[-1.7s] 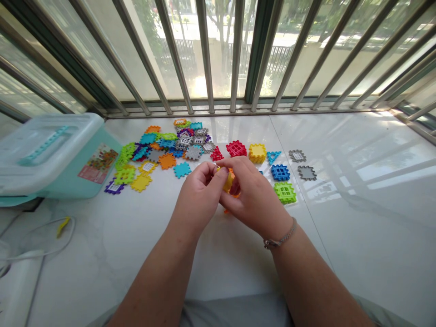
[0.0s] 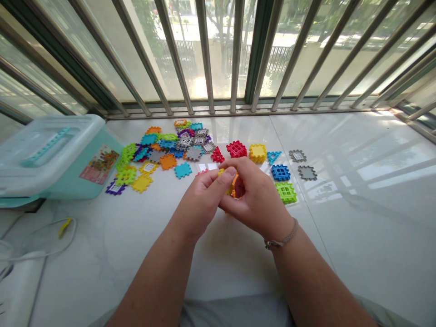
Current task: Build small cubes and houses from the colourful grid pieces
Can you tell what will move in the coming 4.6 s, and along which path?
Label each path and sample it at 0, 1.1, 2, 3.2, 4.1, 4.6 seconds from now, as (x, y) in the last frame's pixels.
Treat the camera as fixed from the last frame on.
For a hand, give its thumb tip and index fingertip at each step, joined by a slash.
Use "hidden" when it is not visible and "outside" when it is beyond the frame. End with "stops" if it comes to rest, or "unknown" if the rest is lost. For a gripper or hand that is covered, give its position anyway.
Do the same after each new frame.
yellow solid square piece: (227, 179) (223, 181) (223, 185) stops
left hand: (238, 168)/(240, 186) (225, 161)/(226, 184) (226, 162)/(231, 178) (226, 163)/(228, 184) stops

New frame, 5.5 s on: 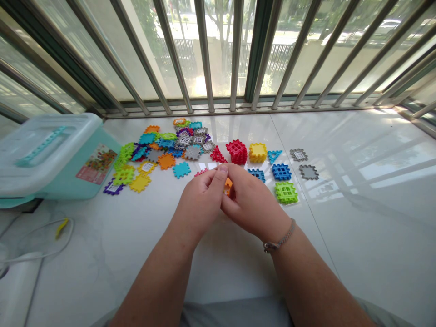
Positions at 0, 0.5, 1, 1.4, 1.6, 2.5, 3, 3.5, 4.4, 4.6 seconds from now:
yellow solid square piece: (225, 189) (225, 189) (227, 187) (227, 188) (227, 188) (227, 189) (227, 190) (227, 190) (229, 183) (228, 178)
right hand: (217, 186)/(217, 183) (218, 186)/(218, 187) (219, 187)/(220, 188) (219, 187)/(220, 188) (219, 187)/(219, 188) (219, 188)/(220, 189) (219, 187)/(220, 189) (219, 188)/(219, 189) (223, 185)/(224, 184) (220, 182)/(221, 173)

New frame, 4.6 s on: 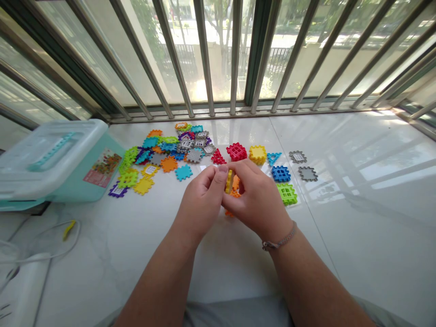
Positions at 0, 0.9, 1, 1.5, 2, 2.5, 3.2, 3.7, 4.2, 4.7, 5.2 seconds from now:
yellow solid square piece: (229, 180) (220, 166) (218, 165) (216, 172) (216, 166) (221, 165) (254, 146) (260, 149) stops
left hand: (227, 165)/(228, 183) (224, 163)/(215, 163) (223, 163)/(213, 161) (211, 156)/(212, 164) (217, 162)/(207, 165) (225, 165)/(215, 163) (215, 157)/(211, 163) (212, 161)/(212, 168) (217, 164)/(216, 171) (222, 166)/(221, 175) (229, 171)/(227, 181)
right hand: (221, 185)/(222, 175) (225, 183)/(234, 145) (224, 183)/(232, 146) (230, 186)/(224, 152) (221, 185)/(225, 154) (225, 182)/(226, 154) (246, 161)/(264, 150) (257, 154)/(270, 149) (254, 152)/(265, 148) (254, 154)/(266, 149) (253, 156)/(266, 151)

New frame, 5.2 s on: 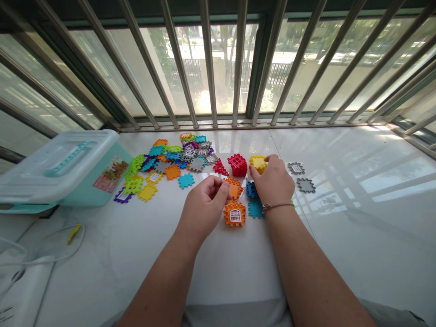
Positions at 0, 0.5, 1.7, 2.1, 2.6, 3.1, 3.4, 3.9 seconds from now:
red square grid piece: (211, 192) (211, 192) (211, 192) (207, 195) (203, 199) (199, 203) (206, 200) (210, 200)
turquoise solid square piece: (186, 181) (186, 181) (185, 179) (191, 177) (196, 178) stops
left hand: (230, 182)/(227, 191) (227, 184)/(226, 193) (226, 196)/(203, 181) (214, 194)/(207, 189) (213, 191)/(199, 177) (212, 207)/(198, 188) (210, 206)/(204, 196) (221, 204)/(211, 194)
right hand: (253, 166)/(265, 162) (257, 160)/(268, 160) (263, 169)/(278, 198) (267, 170)/(284, 202) (260, 171)/(278, 201) (256, 172)/(275, 201) (252, 174)/(268, 201) (247, 175)/(265, 200)

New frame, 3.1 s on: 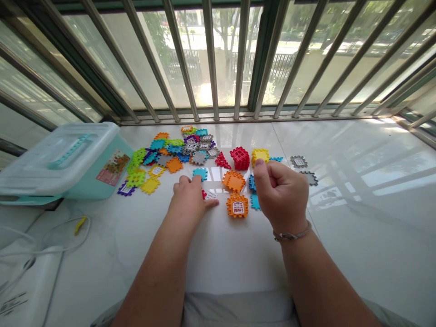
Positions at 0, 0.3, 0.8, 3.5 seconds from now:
red square grid piece: (203, 193) (210, 191) (214, 191) (226, 197)
left hand: (215, 199)/(200, 182) (212, 199)/(207, 189) (223, 197)/(213, 187) (228, 197)/(229, 193)
right hand: (260, 163)/(279, 191) (255, 165)/(272, 192) (250, 166)/(269, 191) (228, 180)/(246, 195)

